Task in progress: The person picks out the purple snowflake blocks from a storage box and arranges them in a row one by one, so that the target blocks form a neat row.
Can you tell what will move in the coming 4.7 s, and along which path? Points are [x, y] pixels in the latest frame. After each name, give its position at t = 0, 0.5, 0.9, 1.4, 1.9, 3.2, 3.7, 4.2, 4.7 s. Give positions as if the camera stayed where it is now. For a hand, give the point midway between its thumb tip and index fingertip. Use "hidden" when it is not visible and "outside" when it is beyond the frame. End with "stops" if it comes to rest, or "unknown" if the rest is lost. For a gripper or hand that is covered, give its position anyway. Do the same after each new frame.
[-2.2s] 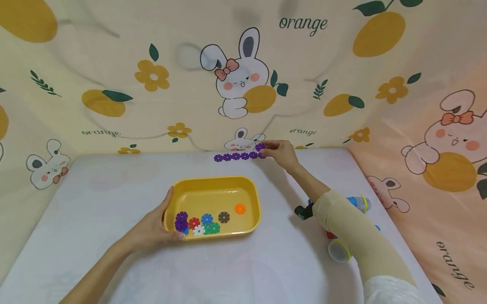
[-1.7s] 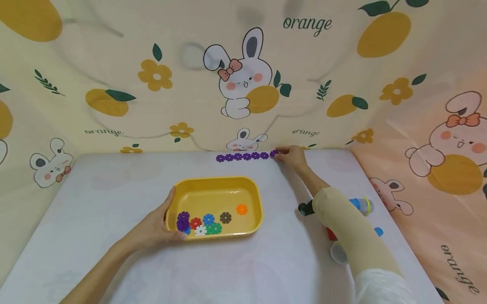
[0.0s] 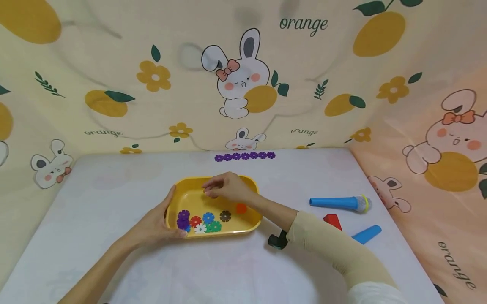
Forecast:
purple snowflake block: [183, 215] [183, 215] [183, 215] [196, 195] [236, 167] [277, 154] stops
right hand: [209, 191] [187, 211] [184, 215] [198, 197] [240, 167] [283, 153] [272, 152] [235, 173] [199, 203]

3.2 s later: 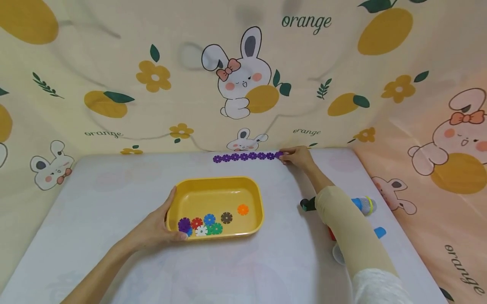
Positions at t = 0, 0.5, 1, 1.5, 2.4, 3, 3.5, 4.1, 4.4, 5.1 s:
purple snowflake block: [184, 224] [184, 224] [184, 224] [184, 224] [185, 216] [210, 183] [250, 158] [282, 150] [288, 153] [286, 155]
right hand: [285, 154] [274, 152] [236, 174] [200, 204] [186, 216] [212, 183] [253, 159] [286, 149] [293, 152] [290, 150]

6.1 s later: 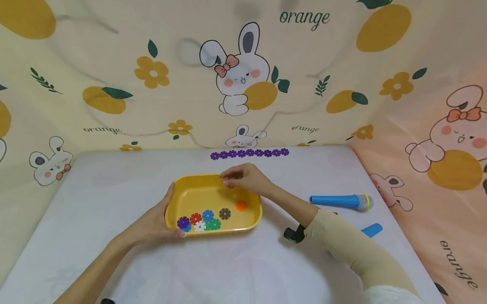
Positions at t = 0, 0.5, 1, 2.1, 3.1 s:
purple snowflake block: [183, 222] [183, 222] [183, 223] [213, 180] [285, 144]
right hand: [227, 180] [193, 207] [184, 223] [215, 182] [290, 143]

